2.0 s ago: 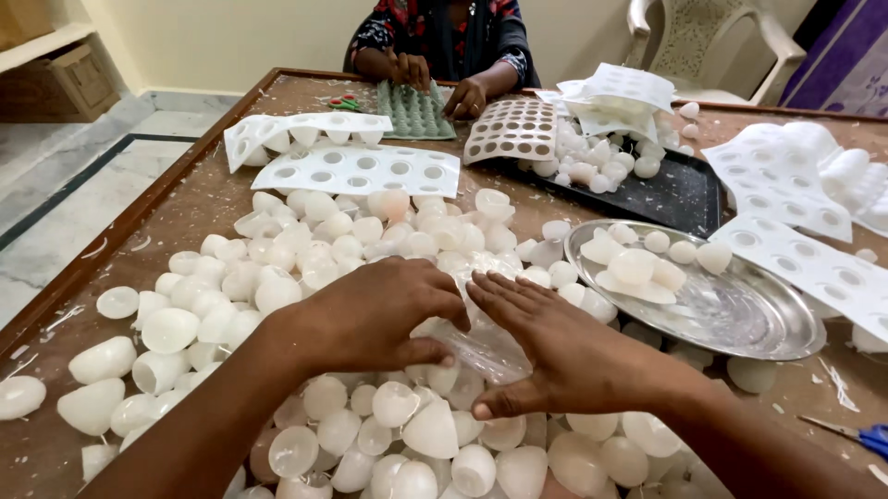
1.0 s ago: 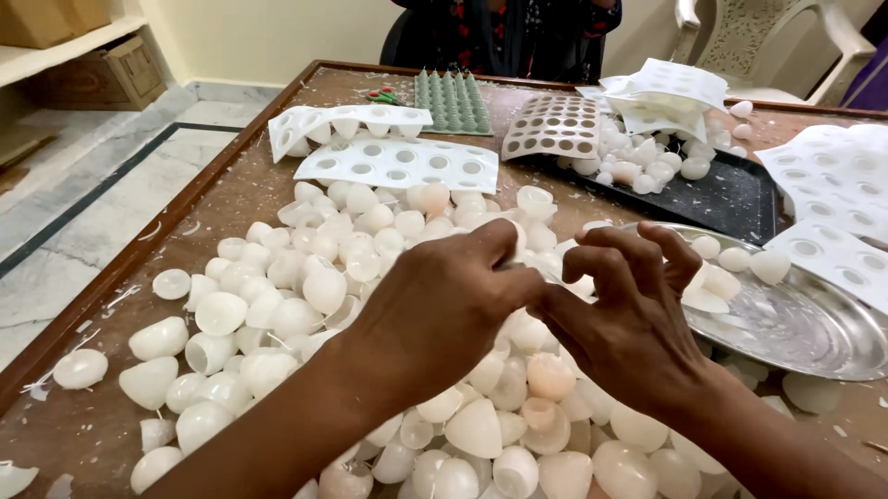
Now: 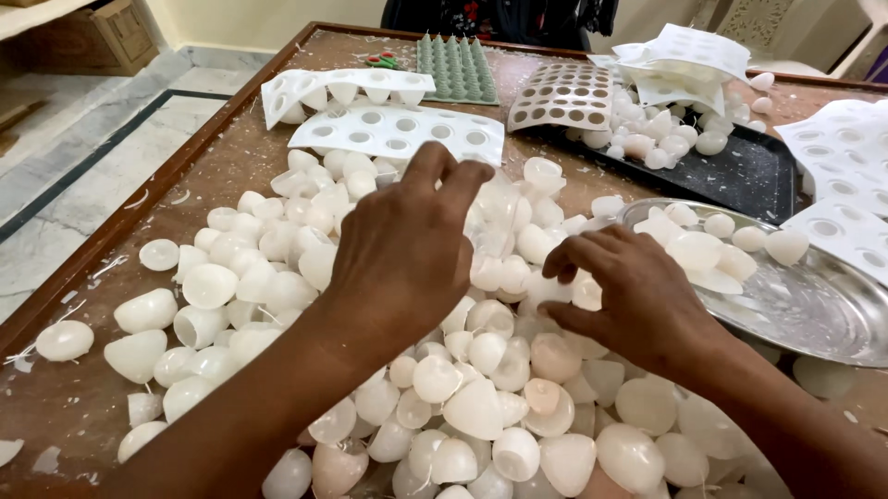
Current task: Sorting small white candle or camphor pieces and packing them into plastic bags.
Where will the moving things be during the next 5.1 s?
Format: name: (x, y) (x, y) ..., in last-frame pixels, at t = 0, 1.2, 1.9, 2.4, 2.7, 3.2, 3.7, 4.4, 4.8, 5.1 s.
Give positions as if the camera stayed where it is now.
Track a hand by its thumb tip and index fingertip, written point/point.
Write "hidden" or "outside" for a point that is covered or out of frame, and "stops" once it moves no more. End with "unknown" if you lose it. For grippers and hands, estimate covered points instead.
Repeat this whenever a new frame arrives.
clear zip plastic bag: (488, 229) (488, 230) (487, 213) (488, 236) (500, 259) (503, 260) (515, 256) (508, 250) (511, 248) (512, 244)
left hand: (452, 240)/(481, 180) (449, 226)/(474, 196) (441, 230)/(475, 156) (460, 241)/(485, 201) (463, 293)/(497, 202) (495, 278)/(504, 206) (477, 230)/(510, 211) (489, 225)/(498, 207) (490, 229)/(498, 211) (476, 226)/(499, 209)
right hand: (553, 309)/(556, 270) outside (514, 338)/(495, 290) (627, 183)/(625, 162) (697, 238)/(686, 178) (721, 234)/(718, 216) (636, 235)/(629, 216) (541, 307)/(521, 262) (634, 235)/(646, 228) (620, 302)/(589, 264)

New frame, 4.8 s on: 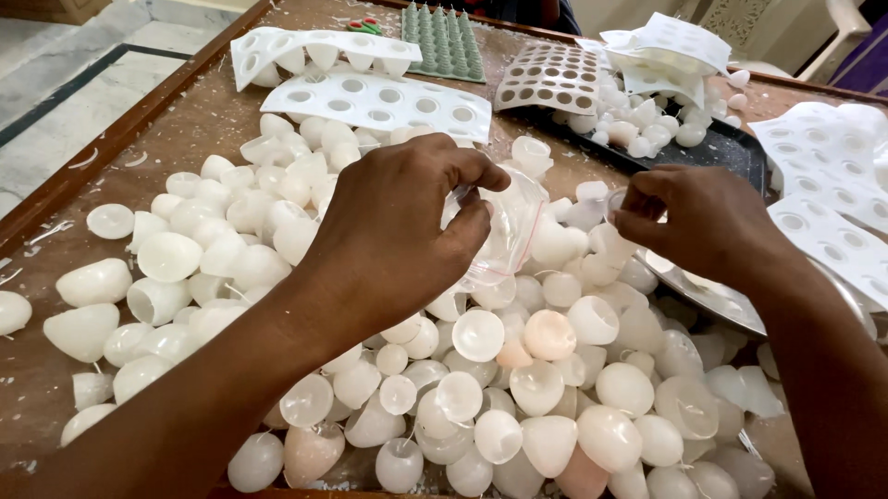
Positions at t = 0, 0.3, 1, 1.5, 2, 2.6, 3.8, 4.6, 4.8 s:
clear zip plastic bag: (502, 229) (504, 224) (504, 236) (513, 241) (434, 175) (404, 83) (481, 270) (466, 240) (490, 268)
small white wax piece: hidden hidden (631, 219) (529, 220) hidden hidden hidden hidden hidden
small white wax piece: hidden hidden hidden hidden hidden hidden hidden (550, 289) (539, 226)
left hand: (482, 208)/(490, 190) (467, 204)/(491, 188) (473, 219)/(497, 192) (493, 254)/(516, 177) (451, 95)/(449, 134) (385, 97)/outside (469, 238)/(506, 212) (439, 200)/(488, 169) (473, 240)/(520, 212)
right hand: (618, 224)/(630, 217) (603, 289)/(573, 251) (624, 235)/(611, 209) (604, 212)/(593, 204) (587, 236)/(572, 230) (559, 281)/(548, 270) (548, 258)/(559, 220) (538, 329)/(555, 285) (551, 267)/(555, 236)

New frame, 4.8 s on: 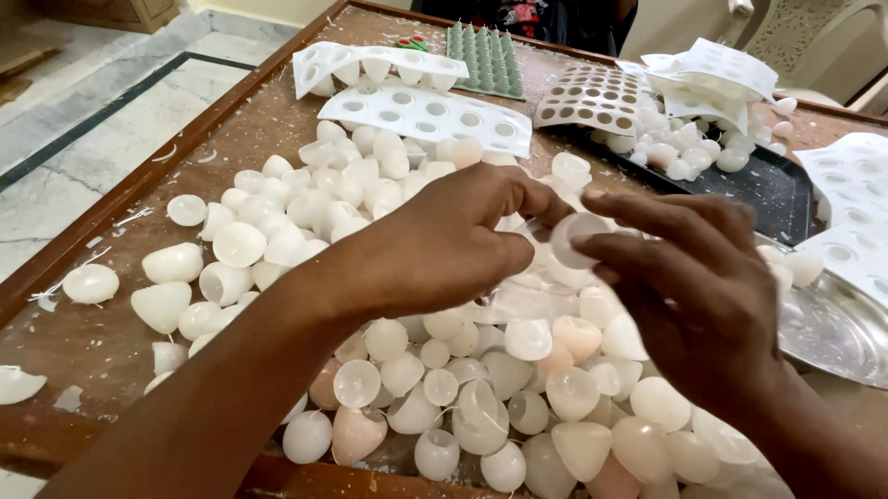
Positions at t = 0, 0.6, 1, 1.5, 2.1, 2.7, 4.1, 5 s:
clear zip plastic bag: (527, 277) (491, 190) (490, 193) (511, 220) (439, 179) (444, 193) (450, 216) (517, 228)
left hand: (514, 250)/(559, 226) (453, 144)/(487, 115) (465, 155)/(499, 130) (485, 190)/(517, 156) (413, 110)/(447, 96) (408, 118)/(450, 70) (425, 121)/(452, 126) (469, 125)/(467, 115)
right hand: (589, 280)/(595, 250) (507, 423)/(471, 403) (533, 411)/(495, 385) (542, 252)/(520, 218) (479, 319)/(456, 287) (496, 156)/(490, 137) (534, 164)/(523, 151) (624, 189)/(645, 155)

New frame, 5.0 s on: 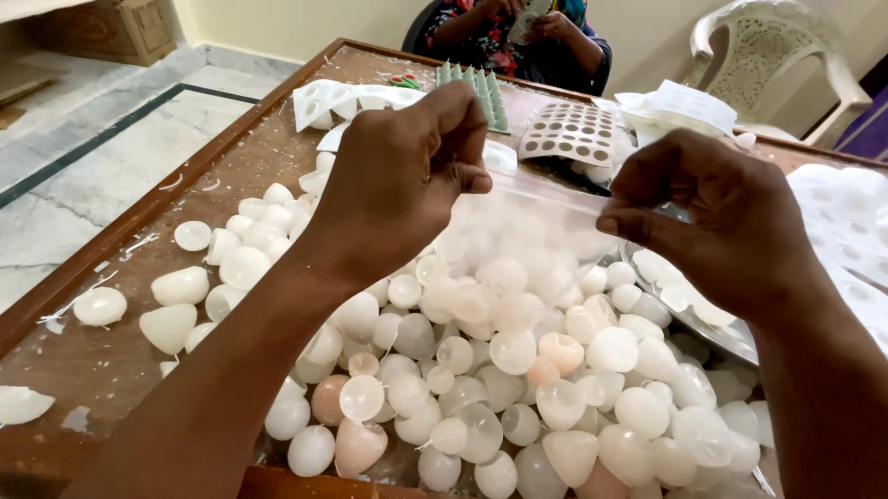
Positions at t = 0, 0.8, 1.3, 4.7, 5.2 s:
clear zip plastic bag: (516, 256) (542, 266) (543, 279) outside outside
left hand: (474, 168)/(474, 160) (536, 211)/(526, 210) (545, 216)/(530, 213) outside outside
right hand: (609, 224)/(626, 194) (575, 228)/(581, 217) (548, 234)/(559, 218) unknown

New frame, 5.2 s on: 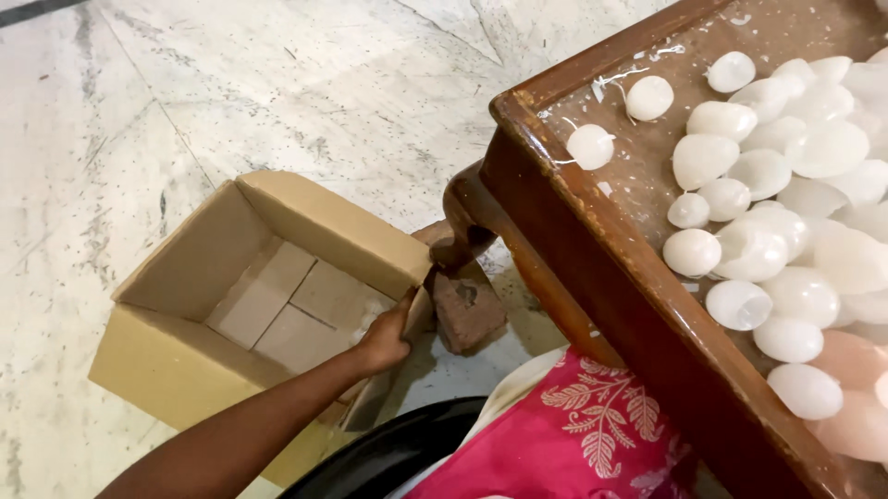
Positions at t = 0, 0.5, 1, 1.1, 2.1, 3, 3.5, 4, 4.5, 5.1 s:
left hand: (401, 342)/(411, 282) (561, 278)/(534, 272) outside outside outside outside outside outside outside unknown

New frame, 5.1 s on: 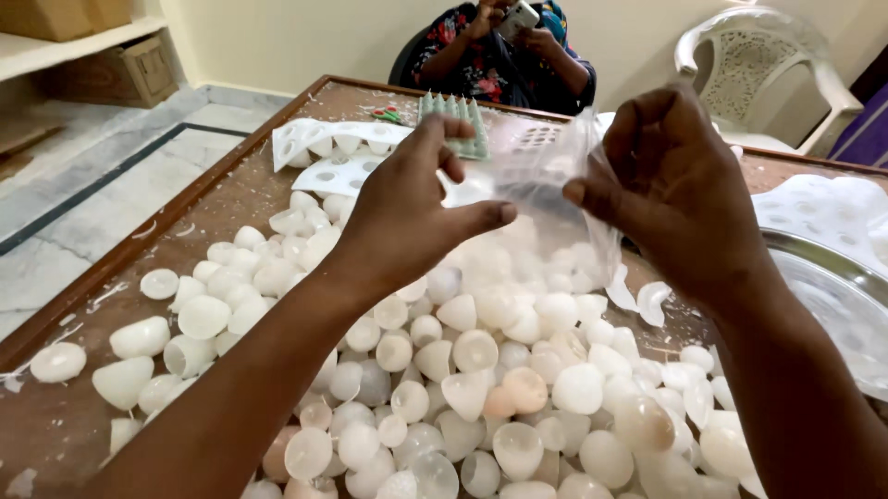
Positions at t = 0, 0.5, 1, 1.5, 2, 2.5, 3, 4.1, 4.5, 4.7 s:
clear zip plastic bag: (541, 208) (520, 280) (479, 282) (520, 337) (525, 313) (531, 327) (539, 340) (440, 251) (411, 259) (410, 277)
small white wax piece: hidden hidden hidden hidden hidden hidden hidden hidden (427, 404) (538, 217)
left hand: (515, 225)/(471, 138) (523, 229)/(522, 242) (441, 211)/(446, 221) (474, 309)/(487, 295) (486, 319)/(504, 262) (496, 322)/(511, 275) (501, 323)/(524, 290) (421, 217)/(453, 198) (410, 211)/(439, 199) (420, 229)/(450, 216)
right hand: (578, 185)/(619, 148) (531, 262)/(545, 242) (490, 331)/(495, 314) (579, 359)/(567, 343) (568, 460)/(544, 432) (630, 387)/(616, 351) (580, 340)/(593, 315) (514, 396)/(520, 381) (415, 420)/(403, 394) (466, 287)/(476, 257)

